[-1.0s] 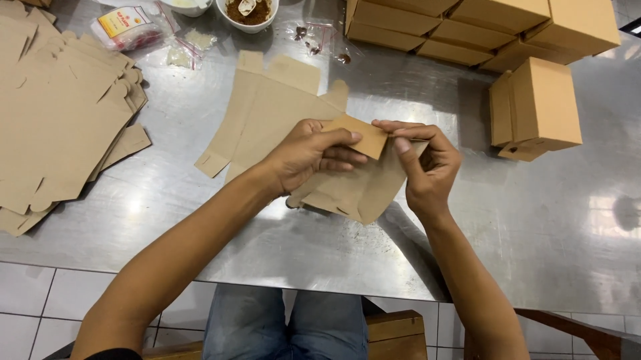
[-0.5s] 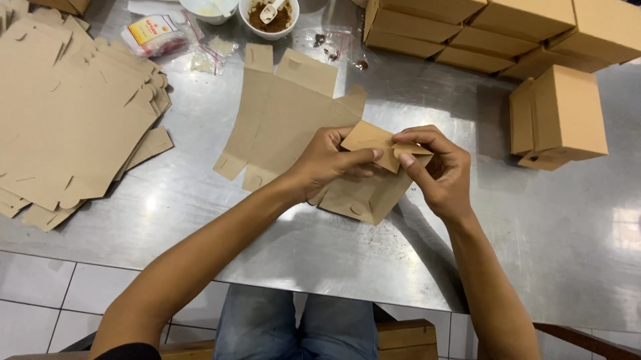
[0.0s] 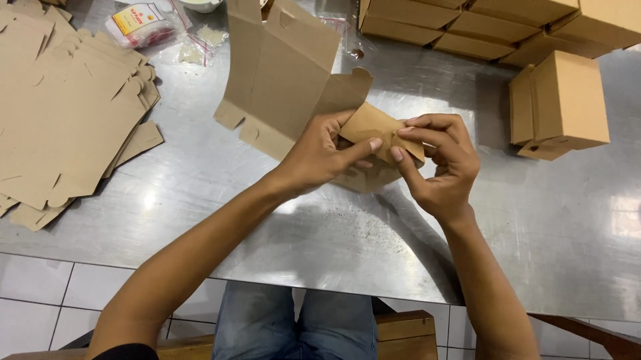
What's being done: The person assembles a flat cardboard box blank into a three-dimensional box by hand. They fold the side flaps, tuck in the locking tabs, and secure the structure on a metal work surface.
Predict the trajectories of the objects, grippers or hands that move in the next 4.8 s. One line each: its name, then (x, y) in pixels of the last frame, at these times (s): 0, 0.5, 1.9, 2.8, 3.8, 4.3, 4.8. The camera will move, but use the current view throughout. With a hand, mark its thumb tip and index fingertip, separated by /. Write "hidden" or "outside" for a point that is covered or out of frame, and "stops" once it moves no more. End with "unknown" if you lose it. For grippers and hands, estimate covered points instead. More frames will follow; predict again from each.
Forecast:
brown cardboard box blank: (316, 95) (326, 119) (323, 137) (330, 125) (321, 139) (328, 142) (328, 129)
left hand: (384, 145)/(389, 132) (385, 147)/(384, 135) (387, 143)/(384, 140) (303, 135)/(308, 134) (304, 152)/(311, 153) (401, 128)/(404, 134) (404, 132)/(403, 129)
right hand: (394, 145)/(403, 128) (402, 142)/(414, 125) (402, 146)/(414, 130) (399, 143)/(414, 143) (404, 142)/(409, 140) (406, 139)/(410, 135) (405, 139)/(406, 131)

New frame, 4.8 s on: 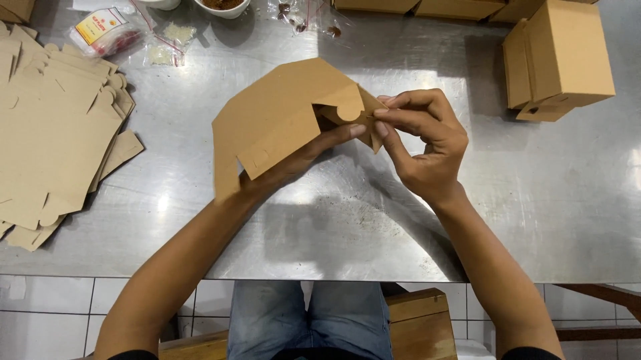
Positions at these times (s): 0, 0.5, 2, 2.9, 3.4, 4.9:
brown cardboard box blank: (295, 118) (317, 103) (316, 94) (337, 103) (342, 104) (336, 108)
left hand: (372, 111)/(376, 108) (355, 131)/(360, 114) (335, 88)/(337, 80) (361, 122)/(363, 111) (364, 120)/(366, 110) (353, 177)/(367, 177)
right hand: (381, 119)/(379, 110) (351, 139)/(369, 84) (380, 124)/(378, 110) (369, 136)/(379, 145) (372, 136)/(385, 144) (412, 92)/(403, 64)

